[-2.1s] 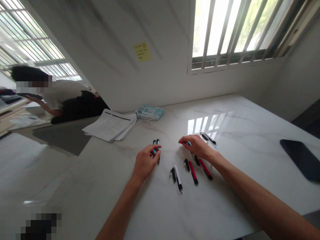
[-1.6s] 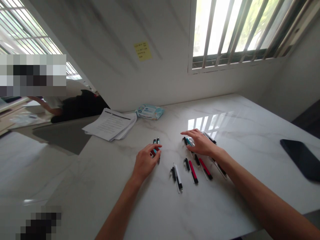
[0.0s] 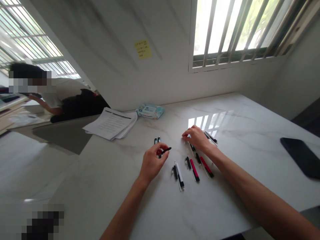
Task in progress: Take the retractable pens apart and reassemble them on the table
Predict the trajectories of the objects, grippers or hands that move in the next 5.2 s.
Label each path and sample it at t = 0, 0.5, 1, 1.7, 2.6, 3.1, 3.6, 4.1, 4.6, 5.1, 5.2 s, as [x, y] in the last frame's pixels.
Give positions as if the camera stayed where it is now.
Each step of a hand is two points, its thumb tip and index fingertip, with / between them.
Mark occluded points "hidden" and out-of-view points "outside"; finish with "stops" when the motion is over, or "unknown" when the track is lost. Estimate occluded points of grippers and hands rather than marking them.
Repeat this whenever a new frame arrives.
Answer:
teal pen barrel: [192, 146] [192, 146] [192, 146] [192, 146] [192, 146] [192, 146] [192, 146] [192, 145] [172, 154] [170, 158] [171, 158]
black pen grip section: [166, 151] [166, 149] [168, 151] [168, 152] [169, 152] [167, 148] [160, 144] [163, 144] stops
left hand: [169, 151]/[168, 150] [169, 151]/[168, 150] [170, 152]/[170, 150] [171, 153]/[171, 152] [172, 154]/[172, 152] [169, 149]/[168, 144] [166, 147]/[164, 143] [169, 149]/[167, 144] [169, 149]/[166, 146] [169, 152]/[168, 150] [169, 152]/[169, 151]
right hand: [183, 137]/[182, 137] [175, 148]/[175, 145] [175, 149]/[174, 148] [176, 151]/[172, 148] [176, 151]/[176, 154] [176, 151]/[174, 152] [193, 149]/[185, 135] [194, 152]/[186, 135] [174, 163]/[164, 142] [172, 166]/[161, 148] [171, 167]/[160, 148]

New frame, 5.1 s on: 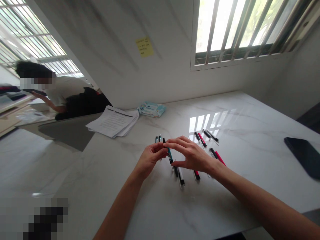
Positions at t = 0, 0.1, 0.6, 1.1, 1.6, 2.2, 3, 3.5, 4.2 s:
teal pen barrel: [170, 155] [170, 155] [166, 152] [165, 153] [169, 153] [172, 151] [159, 161] [157, 163] [169, 154]
black pen grip section: [165, 141] [164, 141] [161, 143] [166, 143] [171, 147] [173, 149] [173, 149] [173, 148] [170, 146]
thin pen ink refill: [192, 149] [192, 149] [192, 149] [192, 149] [192, 149] [192, 149] [192, 149] [191, 145] [187, 139]
left hand: [169, 150]/[169, 148] [170, 150]/[169, 149] [168, 148]/[168, 144] [171, 149]/[170, 144] [175, 152]/[174, 147] [176, 154]/[176, 148] [175, 155]/[175, 149] [175, 154]/[175, 149] [173, 151]/[172, 145]
right hand: [173, 164]/[161, 145] [171, 165]/[161, 146] [186, 140]/[185, 137] [182, 143]/[180, 143] [178, 145]/[176, 142] [176, 150]/[175, 148] [188, 143]/[190, 145] [192, 144]/[194, 144] [194, 140]/[194, 141]

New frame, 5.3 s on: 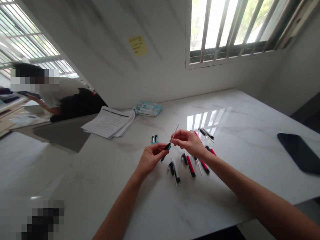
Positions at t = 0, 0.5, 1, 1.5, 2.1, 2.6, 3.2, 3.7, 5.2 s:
teal pen barrel: [166, 151] [167, 152] [167, 151] [152, 143] [161, 146] [164, 147] [167, 148] [167, 150] [159, 148]
black pen grip section: [167, 146] [168, 147] [167, 146] [142, 140] [163, 143] [166, 146] [168, 146] [176, 134] [175, 141]
small metal pen tip: hidden hidden hidden hidden hidden hidden hidden [171, 138] [181, 138]
thin pen ink refill: [174, 133] [176, 132] [172, 138] [137, 134] [170, 137] [174, 139] [174, 142] [176, 143] [169, 144]
left hand: [170, 151]/[170, 147] [171, 152]/[171, 148] [171, 151]/[170, 147] [150, 143]/[150, 139] [166, 147]/[165, 143] [169, 150]/[168, 145] [170, 151]/[170, 146] [171, 151]/[170, 146] [163, 148]/[164, 145]
right hand: [171, 140]/[173, 140] [172, 140]/[173, 139] [170, 146]/[169, 144] [182, 138]/[182, 139] [181, 131]/[179, 130] [179, 134]/[180, 129] [173, 145]/[173, 140] [179, 134]/[179, 131] [178, 142]/[175, 140]

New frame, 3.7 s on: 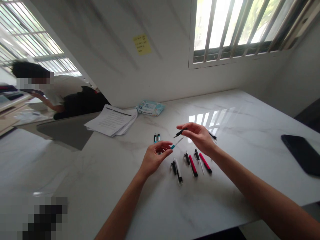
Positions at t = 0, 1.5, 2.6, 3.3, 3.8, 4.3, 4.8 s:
teal pen barrel: [170, 149] [161, 147] [162, 149] stops
black pen grip section: [179, 133] [178, 140] [175, 143] [174, 145] stops
small metal pen tip: [174, 137] [184, 137] hidden hidden hidden hidden hidden
thin pen ink refill: [178, 142] [171, 143] hidden hidden hidden hidden hidden
left hand: [174, 150]/[173, 145] [166, 147]/[167, 144] [168, 148]/[169, 146] stops
right hand: [183, 133]/[182, 130] [181, 141]/[178, 139] [180, 144]/[179, 143] [179, 144]/[178, 147] [179, 141]/[181, 150] [179, 146]/[178, 144] [178, 142]/[182, 153]

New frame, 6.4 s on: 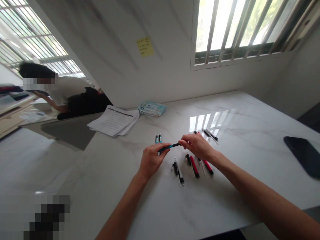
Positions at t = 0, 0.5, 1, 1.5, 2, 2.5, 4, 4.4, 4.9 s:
teal pen barrel: [165, 149] [165, 148] [165, 150] [165, 149] [164, 148] [163, 146] [167, 141] [163, 142] [161, 144]
black pen grip section: [176, 145] [177, 144] [175, 146] [175, 145] [174, 146] [175, 144] [173, 147] [166, 152] [163, 155]
left hand: [170, 149]/[172, 146] [170, 149]/[172, 145] [171, 150]/[173, 146] [170, 150]/[172, 146] [169, 149]/[172, 145] [167, 147]/[167, 137] [158, 147]/[157, 142] stops
right hand: [179, 142]/[182, 148] [179, 145]/[178, 144] [178, 147]/[180, 147] [178, 147]/[179, 145] [177, 148]/[178, 148] [178, 146]/[180, 146] [174, 147]/[172, 146] [166, 150]/[164, 144] [162, 153]/[160, 148]

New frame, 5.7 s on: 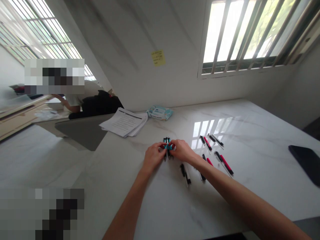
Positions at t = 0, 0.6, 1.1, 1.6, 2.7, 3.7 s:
black pen grip section: [202, 140] [202, 140] [202, 140] [202, 140] [202, 137] [180, 151]
left hand: [166, 149]/[167, 145] [166, 148]/[167, 144] [169, 146]/[171, 142] [170, 144]/[172, 143] [172, 146]/[174, 144] [185, 149]/[182, 148]
right hand: [172, 151]/[168, 147] [182, 145]/[175, 140] [209, 139]/[203, 133] [206, 140]/[200, 136] [202, 140]/[197, 134] [186, 152]/[178, 141]

